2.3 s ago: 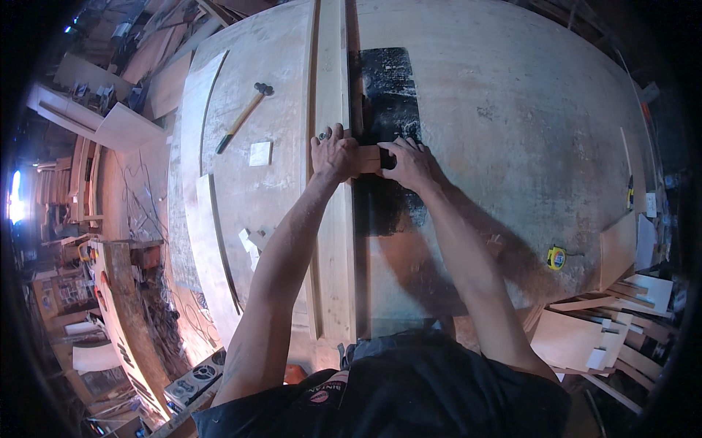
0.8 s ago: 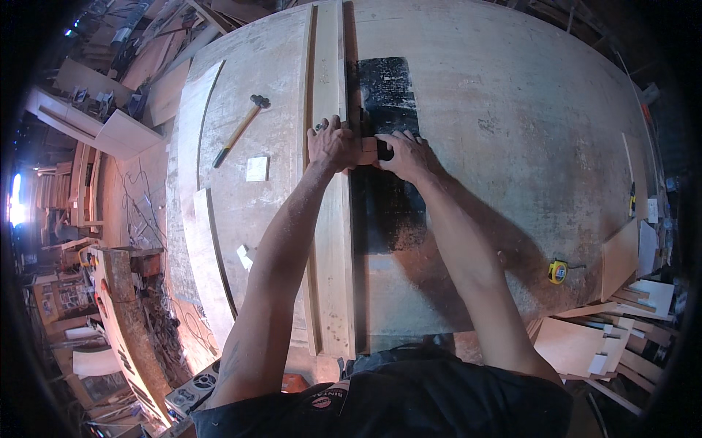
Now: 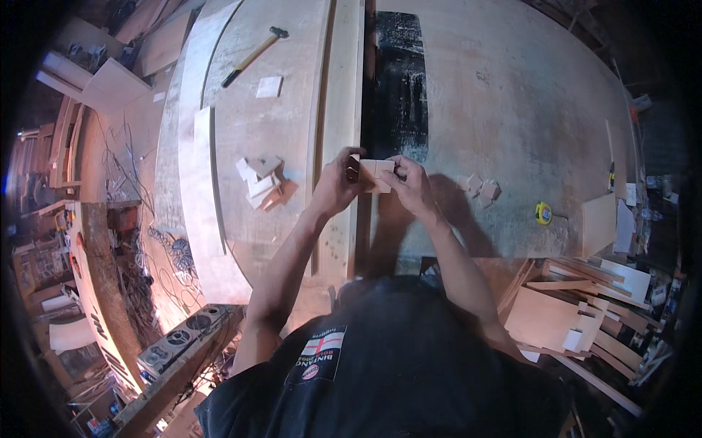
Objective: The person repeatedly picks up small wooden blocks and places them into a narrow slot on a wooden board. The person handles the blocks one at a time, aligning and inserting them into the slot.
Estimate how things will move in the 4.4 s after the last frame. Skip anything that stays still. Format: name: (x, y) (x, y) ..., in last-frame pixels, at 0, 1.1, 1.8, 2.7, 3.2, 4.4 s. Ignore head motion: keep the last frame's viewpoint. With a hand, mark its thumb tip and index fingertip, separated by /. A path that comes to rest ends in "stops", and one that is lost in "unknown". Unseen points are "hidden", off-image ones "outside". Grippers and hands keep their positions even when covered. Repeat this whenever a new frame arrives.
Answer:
notched wooden block: (375, 175) (368, 211) (256, 171) stops
square wooden block: (269, 87) (269, 87) (269, 87) (366, 152) (378, 156) (371, 133)
left hand: (369, 184)/(363, 156) (374, 214)/(367, 201) (250, 160)/(224, 158) (356, 174)/(351, 139) (369, 176)/(357, 133) (356, 137)/(358, 120)
right hand: (381, 173)/(382, 165) (467, 194)/(478, 180) (390, 226)/(393, 208) (384, 173)/(391, 131) (386, 177)/(392, 142) (382, 147)/(384, 117)

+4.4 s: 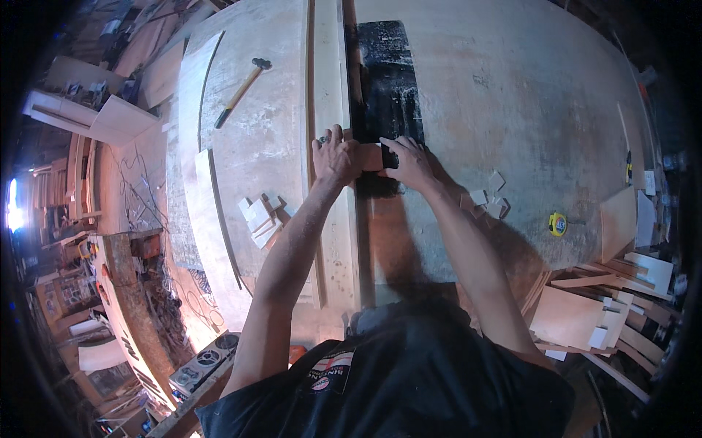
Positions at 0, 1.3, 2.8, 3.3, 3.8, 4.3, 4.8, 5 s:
square wooden block: (369, 158) (372, 157) (367, 123) (366, 111) (366, 108) (376, 164) (371, 152) (367, 155)
left hand: (355, 164)/(355, 146) (364, 188)/(339, 168) (349, 138)/(350, 113) (348, 125)/(350, 100) (347, 119)/(348, 96) (369, 186)/(376, 172) (360, 183)/(339, 149) (360, 176)/(348, 136)
right hand: (382, 172)/(381, 139) (384, 163)/(390, 133) (384, 135)/(381, 109) (382, 123)/(379, 98) (383, 118)/(380, 93) (386, 191)/(389, 141) (384, 165)/(384, 136) (386, 168)/(385, 137)

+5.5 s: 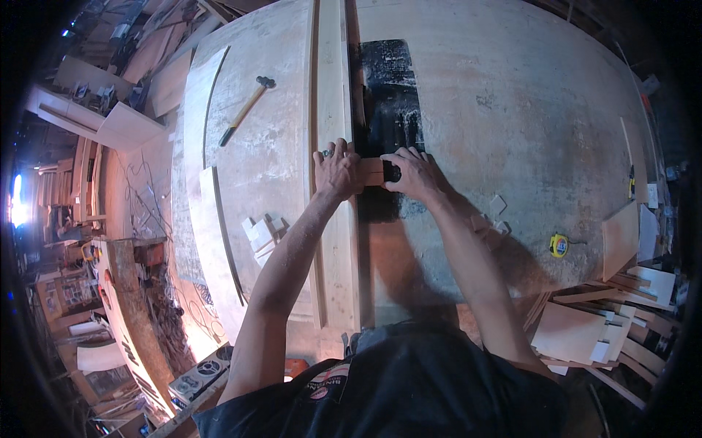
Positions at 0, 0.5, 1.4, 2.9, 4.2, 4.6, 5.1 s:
square wooden block: (371, 172) (368, 143) (368, 128) (279, 237) hidden hidden hidden
bunch of small wood offcuts: (496, 217) (496, 217) (496, 217) (481, 206) (490, 231) (497, 227) (544, 217)
left hand: (355, 182)/(354, 160) (353, 155)/(353, 130) (350, 139)/(353, 116) (283, 250)/(261, 235) (287, 217)/(262, 201) (315, 326)/(307, 326) (282, 263)/(279, 264)
right hand: (389, 184)/(385, 156) (385, 155)/(384, 128) (384, 140)/(383, 113) (479, 213)/(500, 192) (478, 244)/(487, 234) (477, 241)/(487, 230) (512, 230)/(523, 215)

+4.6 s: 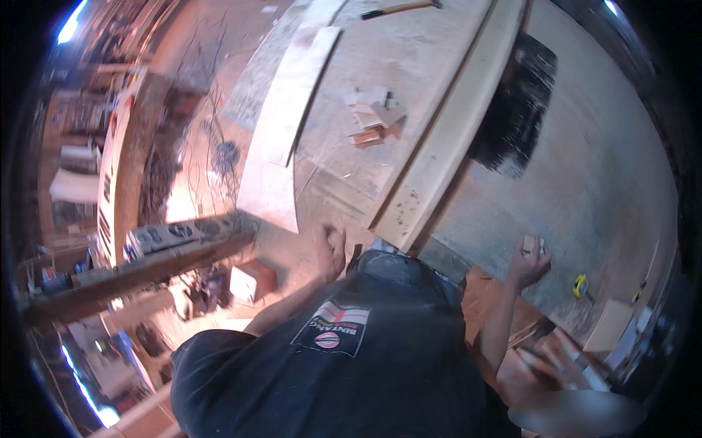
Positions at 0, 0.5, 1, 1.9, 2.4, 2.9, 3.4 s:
bunch of small wood offcuts: (533, 245) (561, 258) (562, 265) (562, 252) (563, 245) (528, 248) hidden
left hand: (342, 232)/(330, 229) (334, 158)/(328, 159) (330, 159)/(326, 159) (368, 138)/(365, 139) (409, 190)/(411, 193) (320, 286)/(324, 295) (359, 307)/(355, 305)
right hand: (524, 240)/(537, 236) (554, 250)/(567, 244) (556, 257)/(569, 250) (556, 238)/(570, 234) (554, 233)/(566, 233) (511, 255)/(520, 244) (560, 182)/(575, 165)

